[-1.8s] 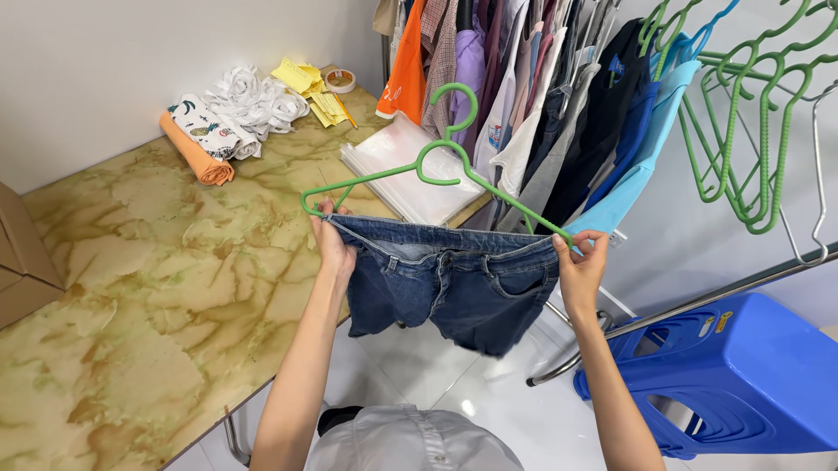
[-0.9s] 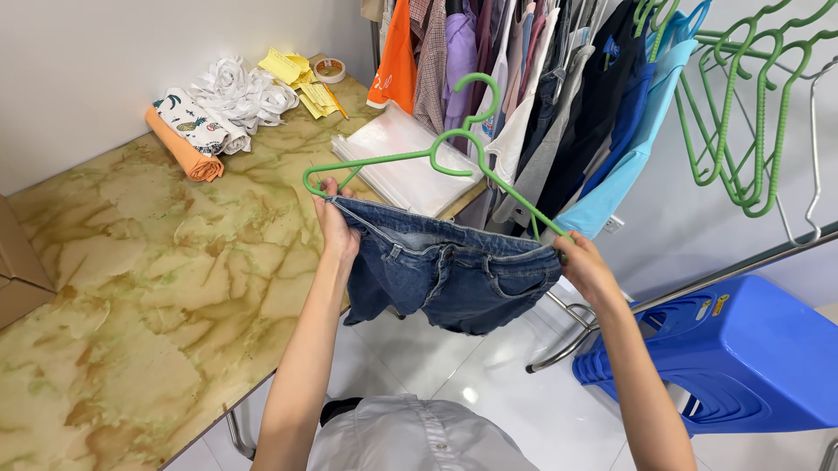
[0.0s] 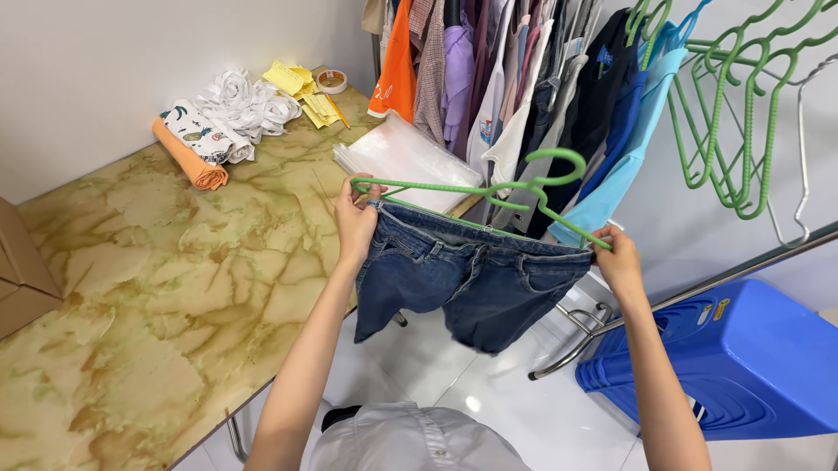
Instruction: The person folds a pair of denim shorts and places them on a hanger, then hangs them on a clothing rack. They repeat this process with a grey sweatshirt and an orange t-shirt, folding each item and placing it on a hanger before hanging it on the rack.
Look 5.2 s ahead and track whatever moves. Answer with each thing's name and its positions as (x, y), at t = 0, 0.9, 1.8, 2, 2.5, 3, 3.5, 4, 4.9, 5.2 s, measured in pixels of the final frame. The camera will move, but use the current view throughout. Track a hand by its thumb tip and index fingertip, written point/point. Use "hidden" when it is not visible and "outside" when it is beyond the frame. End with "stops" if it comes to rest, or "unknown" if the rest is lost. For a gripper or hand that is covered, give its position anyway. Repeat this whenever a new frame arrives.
blue denim shorts: (465, 277) (461, 278) (452, 279) (452, 277) (441, 286) (445, 306) (462, 302) (447, 287) stops
green plastic hanger: (513, 195) (494, 208) (474, 215) (468, 215) (470, 221) (495, 250) (514, 235) (511, 239) (503, 253) (495, 254)
left hand: (375, 181)/(369, 176) (369, 211)/(372, 200) (347, 228)/(341, 212) (342, 233)/(333, 216) (346, 226)/(328, 210) (385, 225)/(379, 215) (398, 258)/(402, 251) (396, 210)/(383, 201) (393, 201)/(385, 185) (384, 196)/(362, 193)
right hand: (597, 245)/(589, 238) (584, 240)/(578, 246) (572, 241)/(579, 240) (570, 239)/(577, 234) (544, 263)/(543, 254) (478, 265)/(474, 251) (510, 247)/(509, 237) (504, 247)/(503, 240) (496, 259)/(497, 265) (486, 255)/(492, 271)

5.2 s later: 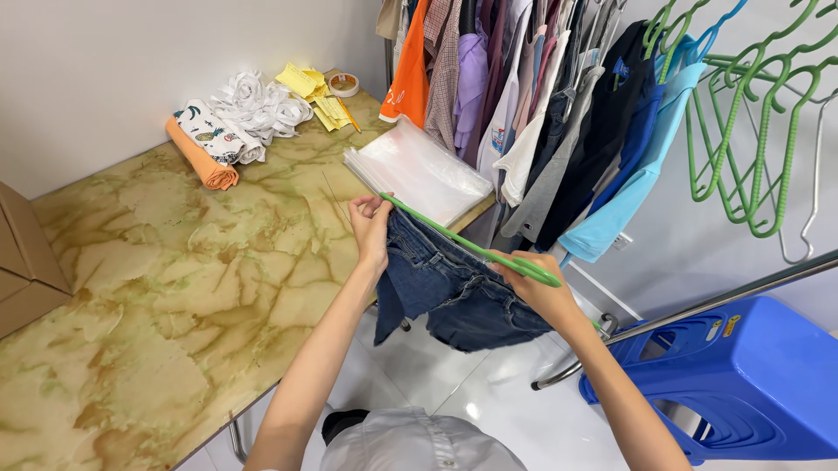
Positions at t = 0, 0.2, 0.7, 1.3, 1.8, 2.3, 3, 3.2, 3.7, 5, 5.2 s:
blue denim shorts: (456, 290) (457, 296) (466, 298) (469, 292) (473, 293) (478, 293) (476, 305) (474, 301) (470, 306) (521, 332) (536, 338)
green plastic hanger: (504, 260) (490, 261) (515, 252) (536, 245) (544, 240) (537, 244) (521, 244) (529, 239) (536, 234) (615, 264) (616, 268)
left hand: (393, 199)/(372, 196) (391, 201)/(368, 200) (394, 203)/(391, 201) (397, 186)/(402, 184) (400, 184)/(404, 182) (403, 194)/(376, 187) (388, 197)/(368, 187) (384, 201)/(367, 188) (376, 198)/(376, 183) (447, 219)/(461, 220) (465, 208)/(468, 209)
right hand: (495, 261)/(501, 277) (484, 261)/(493, 278) (511, 260)/(501, 259) (526, 258)/(512, 245) (533, 253)/(517, 239) (529, 252)/(515, 241) (513, 250)/(503, 239) (521, 245)/(511, 234) (531, 238)/(520, 230) (599, 266)/(587, 262) (610, 275)/(596, 269)

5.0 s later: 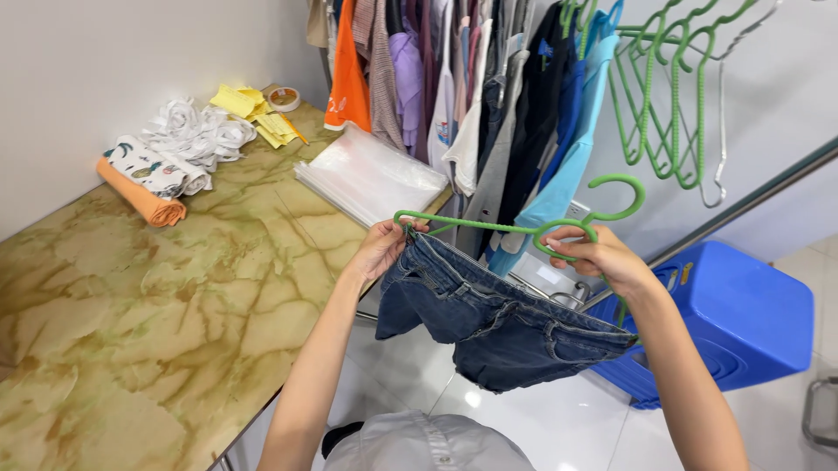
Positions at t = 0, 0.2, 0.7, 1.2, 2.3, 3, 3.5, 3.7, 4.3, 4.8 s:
blue denim shorts: (491, 318) (513, 320) (590, 360) (587, 354) (587, 284) (567, 101) (549, 149) (546, 157) stops
green plastic hanger: (563, 238) (566, 241) (573, 259) (605, 242) (614, 194) (619, 43) (605, 54) (605, 58) hidden hidden
left hand: (402, 221)/(417, 219) (420, 207)/(424, 207) (559, 236)/(563, 255) (563, 210)/(571, 226) (555, 169)/(540, 153) (535, 130)/(547, 119) (548, 152)/(553, 140) (533, 170)/(546, 158) (428, 191)/(433, 188) (179, 276)/(187, 270)
right hand: (551, 243)/(541, 240) (561, 249)/(550, 245) (562, 263)/(558, 257) (620, 292)/(605, 296) (603, 215)/(595, 209) (607, 75)/(601, 65) (565, 116)/(580, 104) (574, 131)/(580, 120) (488, 166)/(502, 150) (303, 171)/(303, 165)

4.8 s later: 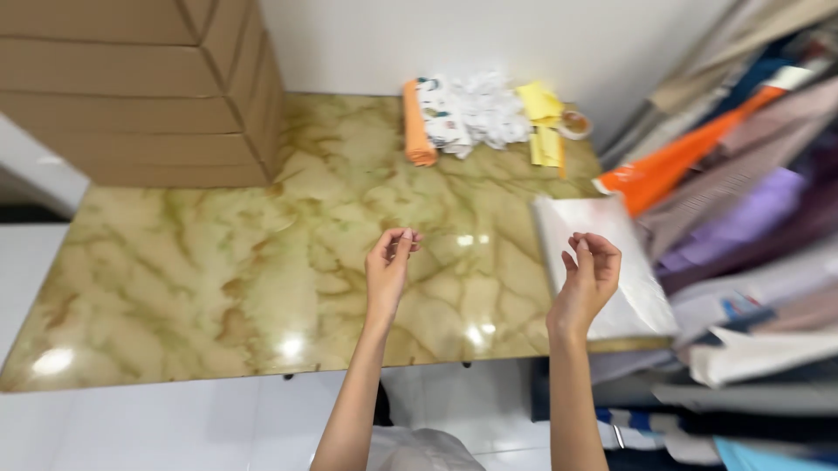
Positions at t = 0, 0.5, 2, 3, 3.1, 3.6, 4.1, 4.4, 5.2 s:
orange printed t-shirt: (416, 124) (416, 124) (388, 158) (512, 213) (559, 256) (639, 390) (634, 410) (619, 394) (658, 402)
left hand: (408, 234)/(416, 234) (350, 171)/(357, 172) (355, 189)/(357, 191) (486, 272)/(491, 237) (523, 307)/(525, 274) (616, 389)/(611, 378) (574, 364)/(607, 378) (572, 354)/(600, 362) (491, 341)/(507, 340)
right hand: (582, 244)/(589, 240) (463, 181)/(468, 177) (405, 203)/(404, 214) (504, 231)/(512, 224) (551, 257)/(559, 258) (655, 378)/(653, 381) (709, 433)/(710, 431) (696, 433)/(693, 425) outside

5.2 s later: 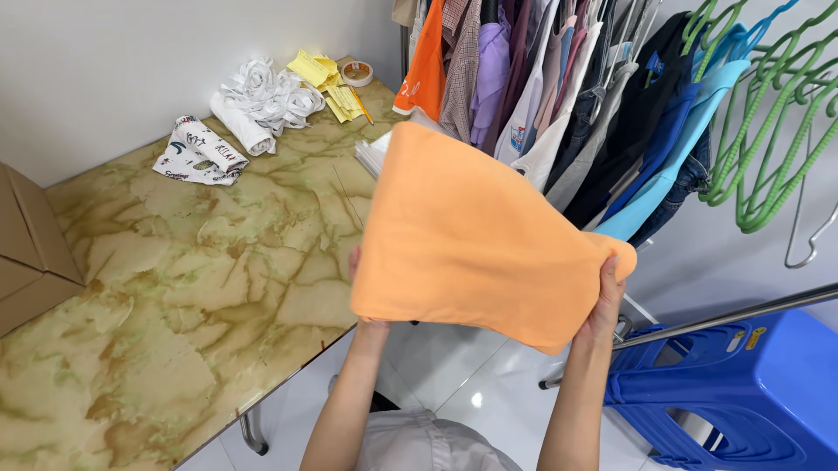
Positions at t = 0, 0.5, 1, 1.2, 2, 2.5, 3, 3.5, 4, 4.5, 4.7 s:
orange printed t-shirt: (478, 242) (462, 251) (465, 275) (491, 268) (481, 281) (485, 283) (488, 287) (480, 280) (473, 279) (464, 281) (475, 280)
left hand: (360, 286)/(381, 277) (430, 253)/(437, 247) (493, 245)/(466, 238) (472, 239)/(490, 234) (497, 255)/(482, 242) (467, 251)/(447, 249) (471, 259)/(447, 245) (477, 249)/(468, 243) (474, 243)/(469, 238) (481, 249)/(477, 244) (493, 254)/(488, 246)
right hand: (611, 249)/(605, 249) (582, 255)/(593, 258) (487, 256)/(498, 231) (502, 252)/(504, 238) (463, 341)/(508, 238) (497, 270)/(508, 252) (486, 285)/(499, 255) (488, 296)/(498, 255) (505, 308)/(485, 291) (543, 284)/(497, 256) (524, 273)/(494, 279)

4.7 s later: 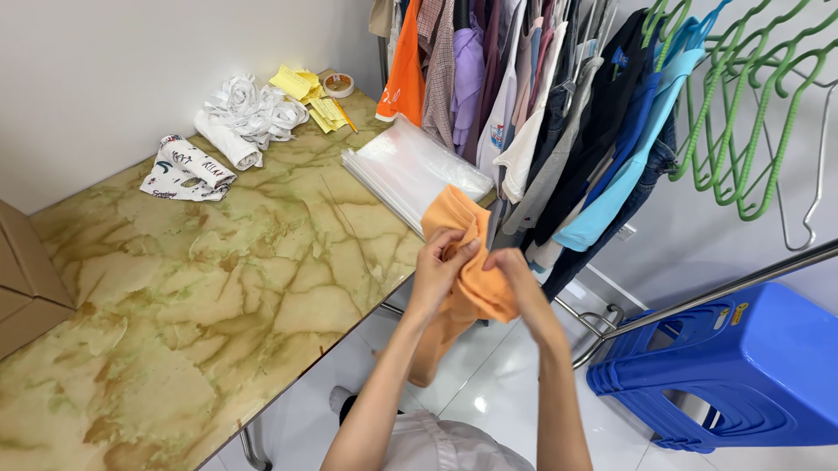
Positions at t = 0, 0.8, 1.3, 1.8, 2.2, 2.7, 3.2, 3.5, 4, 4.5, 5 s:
orange printed t-shirt: (465, 268) (518, 278) (547, 272) (477, 261) (464, 267) (482, 260) (451, 264) (444, 284) (452, 292) (449, 291) (460, 277)
ribbed green plastic hanger: (716, 115) (716, 115) (716, 115) (755, 78) (747, 74) (769, 92) (689, 239) (655, 219) (636, 202) (537, 243) (526, 242)
left hand: (480, 242)/(475, 235) (449, 185)/(451, 193) (489, 175)/(491, 180) (523, 173)/(524, 177) (492, 156)/(496, 164) (492, 152)/(497, 159) (483, 183)/(485, 187) (474, 201)/(477, 205) (478, 221)/(482, 224) (474, 199)/(478, 204) (412, 183)/(418, 189)
right hand: (510, 258)/(483, 267) (637, 248)/(625, 259) (674, 246)/(661, 249) (684, 140)/(711, 126) (704, 144)/(703, 139) (698, 183)/(690, 194) (671, 247)/(670, 241) (656, 233)/(616, 232) (636, 212)/(591, 225) (541, 252)/(508, 265) (556, 244)/(555, 245)

